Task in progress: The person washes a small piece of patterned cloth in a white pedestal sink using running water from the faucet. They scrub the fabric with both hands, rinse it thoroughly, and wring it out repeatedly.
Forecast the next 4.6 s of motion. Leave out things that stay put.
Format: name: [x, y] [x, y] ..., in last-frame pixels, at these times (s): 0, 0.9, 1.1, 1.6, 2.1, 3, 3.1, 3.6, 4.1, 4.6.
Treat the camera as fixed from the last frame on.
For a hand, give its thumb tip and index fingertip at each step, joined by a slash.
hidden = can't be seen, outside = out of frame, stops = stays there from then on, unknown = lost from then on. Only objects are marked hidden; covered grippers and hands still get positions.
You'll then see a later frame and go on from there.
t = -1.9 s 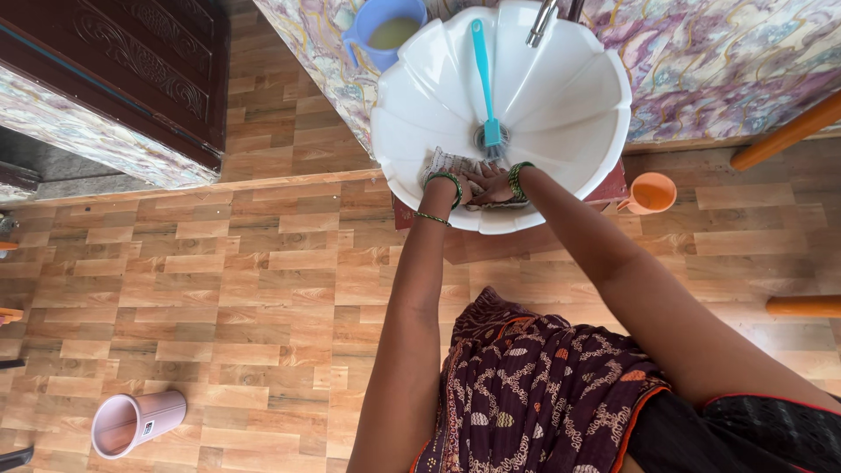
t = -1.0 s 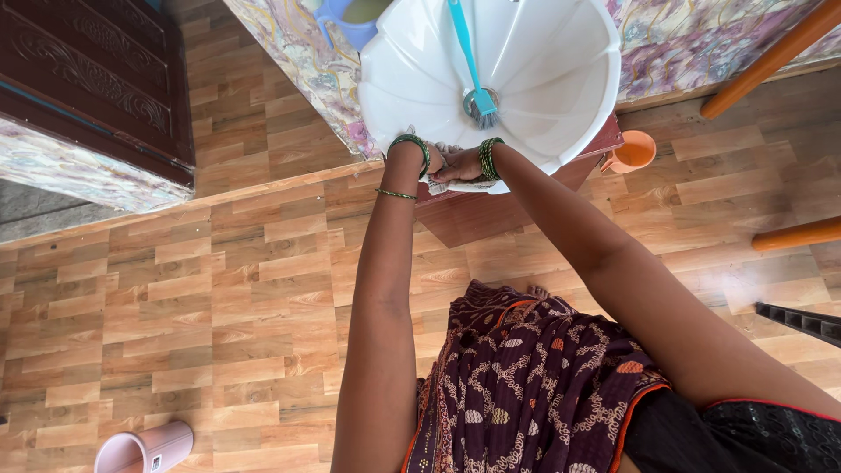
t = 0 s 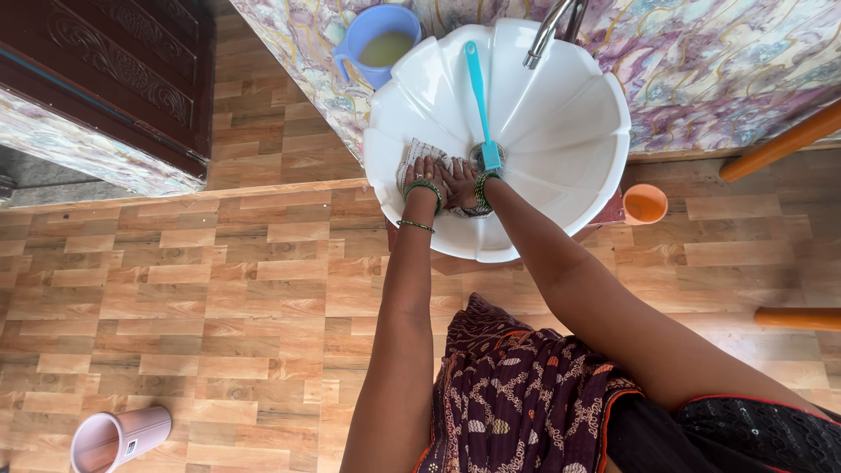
grey patterned cloth: [434, 171] [421, 194] [418, 186] [424, 154] [438, 150] [409, 174] [409, 167] [412, 126] [412, 112] [426, 127]
left hand: [439, 188]/[435, 162] [424, 211]/[406, 186] [421, 203]/[407, 179] [431, 177]/[420, 146] [436, 174]/[435, 144] [417, 195]/[409, 172] [415, 189]/[405, 160] [416, 147]/[406, 118] [418, 146]/[411, 108] [428, 157]/[423, 115]
right hand: [440, 210]/[440, 166] [430, 232]/[414, 190] [426, 228]/[413, 183] [431, 200]/[426, 153] [438, 193]/[441, 154] [414, 215]/[412, 179] [413, 210]/[411, 170] [414, 174]/[412, 126] [416, 162]/[416, 118] [429, 174]/[433, 129]

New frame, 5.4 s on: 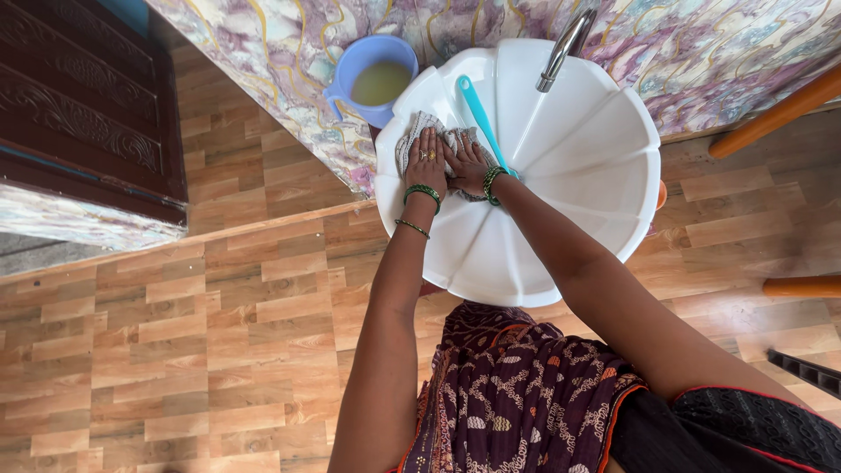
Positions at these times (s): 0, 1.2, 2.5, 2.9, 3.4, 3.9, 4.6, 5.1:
grey patterned cloth: [440, 147] [480, 130] [471, 90] [502, 117] [507, 146] [506, 112] [475, 83] [448, 93]
turquoise scrub brush: [486, 130] [540, 155] [522, 172] [530, 176] [540, 203] [525, 183] [534, 167] [534, 167]
left hand: [444, 168]/[437, 136] [479, 161]/[474, 123] [483, 121]/[464, 84] [505, 152]/[488, 112] [503, 175]/[497, 136] [502, 142]/[495, 101] [478, 111]/[470, 73] [455, 123]/[446, 87]
right hand: [443, 188]/[442, 142] [490, 181]/[481, 130] [489, 120]/[474, 91] [512, 160]/[496, 115] [514, 179]/[504, 142] [517, 132]/[502, 104] [494, 102]/[479, 77] [468, 110]/[455, 90]

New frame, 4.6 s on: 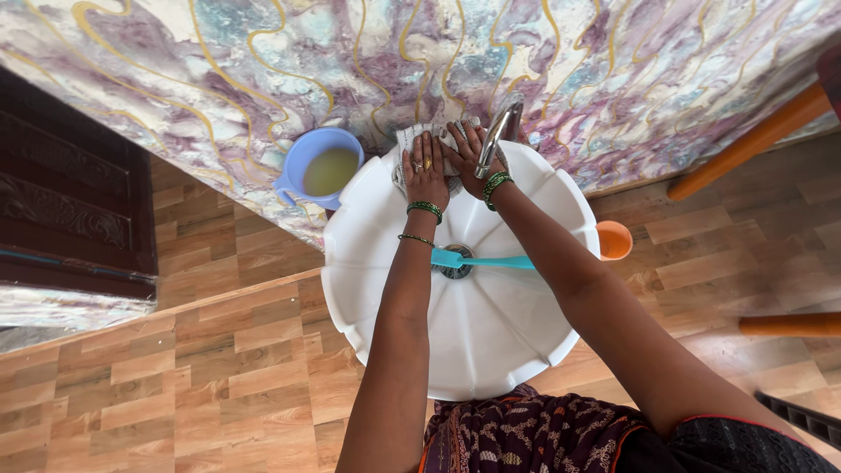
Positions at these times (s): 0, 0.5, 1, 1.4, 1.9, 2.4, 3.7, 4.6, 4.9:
grey patterned cloth: [438, 147] [413, 158] [457, 157] [503, 171] [505, 215] [513, 215] [515, 251] [493, 268] [480, 251]
turquoise scrub brush: [484, 261] [484, 261] [484, 261] [468, 237] [464, 278] [462, 270] [462, 270] [450, 258] [443, 248]
left hand: [444, 172]/[432, 139] [422, 185]/[410, 152] [472, 182]/[451, 149] [516, 203]/[497, 168] [516, 257]/[504, 210] [530, 241]/[513, 208] [530, 273]/[517, 243] [492, 294]/[483, 271] [480, 265]/[469, 239]
right hand: [458, 164]/[441, 142] [434, 171]/[420, 154] [475, 171]/[458, 150] [514, 195]/[501, 168] [508, 254]/[508, 212] [533, 238]/[517, 208] [535, 271]/[520, 243] [501, 282]/[486, 260] [487, 277]/[474, 246]

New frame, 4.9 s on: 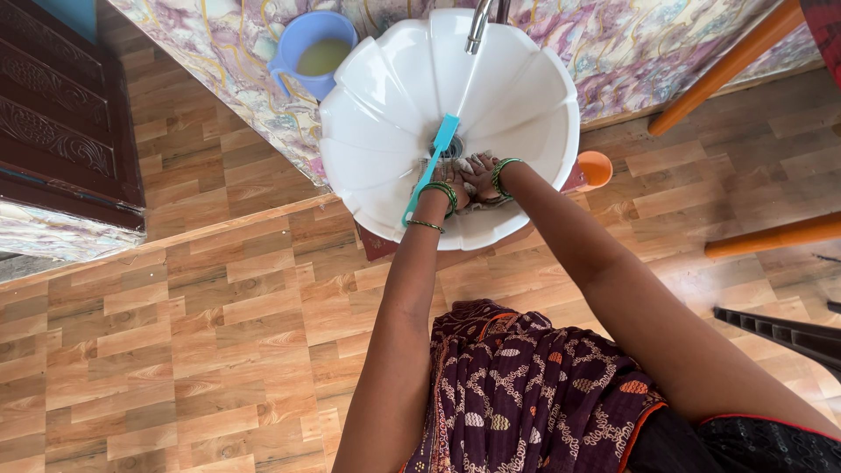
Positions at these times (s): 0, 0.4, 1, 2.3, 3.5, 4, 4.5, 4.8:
grey patterned cloth: [467, 177] [464, 170] [462, 200] [391, 184] [383, 173] [369, 163] [371, 135] [380, 125]
turquoise scrub brush: [430, 169] [424, 173] [427, 161] [410, 141] [425, 120] stops
left hand: [466, 191]/[456, 167] [467, 197]/[451, 163] [465, 216]/[462, 210] [414, 198]/[392, 172] [395, 196]/[378, 168] [385, 179]/[369, 142] [383, 146]/[373, 121] [391, 141]/[383, 110]
right hand: [474, 201]/[460, 172] [469, 198]/[454, 168] [477, 224]/[458, 201] [409, 211]/[400, 182] [398, 207]/[387, 168] [381, 185]/[373, 147] [385, 162]/[375, 124] [393, 153]/[388, 116]

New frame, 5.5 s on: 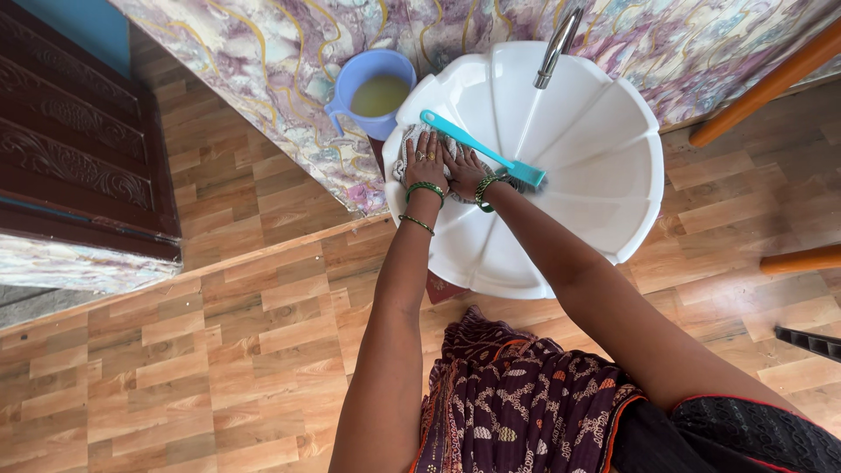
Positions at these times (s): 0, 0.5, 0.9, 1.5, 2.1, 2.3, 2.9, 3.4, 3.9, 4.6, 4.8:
grey patterned cloth: [436, 155] [444, 106] [457, 110] [461, 150] [453, 134] [453, 113] [461, 111] [463, 113] [467, 114] [456, 151] [455, 146]
turquoise scrub brush: [482, 148] [502, 109] [518, 139] [529, 155] stops
left hand: [443, 176]/[437, 140] [453, 128]/[453, 92] [456, 130]/[460, 97] [459, 171]/[460, 139] [450, 148]/[454, 121] [450, 130]/[452, 101] [456, 126]/[458, 96] [456, 131]/[459, 100] [461, 131]/[464, 99] [454, 172]/[458, 140] [453, 168]/[457, 136]
right hand: [442, 184]/[440, 143] [454, 139]/[457, 97] [460, 141]/[467, 101] [465, 180]/[465, 140] [453, 162]/[458, 122] [462, 141]/[456, 101] [459, 140]/[465, 96] [461, 146]/[471, 100] [463, 141]/[470, 99] [456, 176]/[467, 133] [456, 177]/[463, 137]

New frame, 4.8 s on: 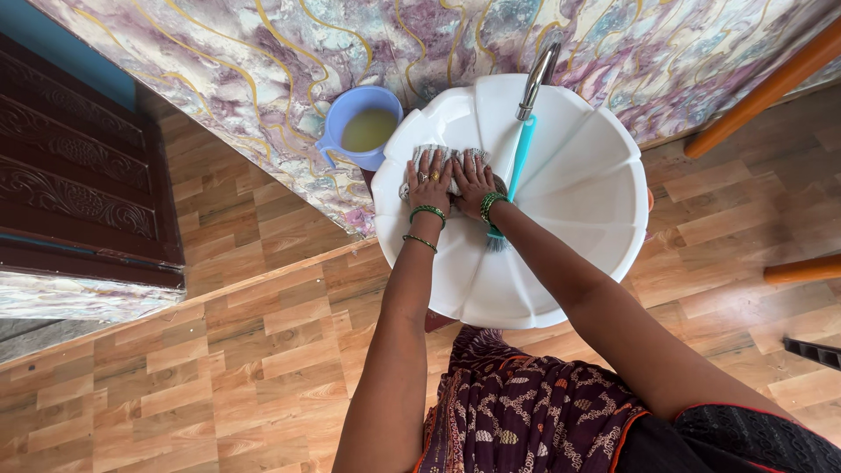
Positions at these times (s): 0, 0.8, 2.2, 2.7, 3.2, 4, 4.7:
grey patterned cloth: [448, 168] [452, 139] [436, 239] [426, 214] [426, 197] [448, 224] [506, 253]
left hand: [446, 191]/[449, 159] [446, 152]/[449, 123] [442, 258]/[427, 231] [435, 228]/[423, 201] [429, 210]/[422, 181] [459, 238]/[442, 215] [497, 260]/[490, 255]
right hand: [451, 199]/[455, 159] [453, 162]/[455, 123] [459, 274]/[435, 240] [439, 243]/[428, 205] [436, 224]/[427, 185] [470, 251]/[450, 219] [518, 271]/[491, 248]

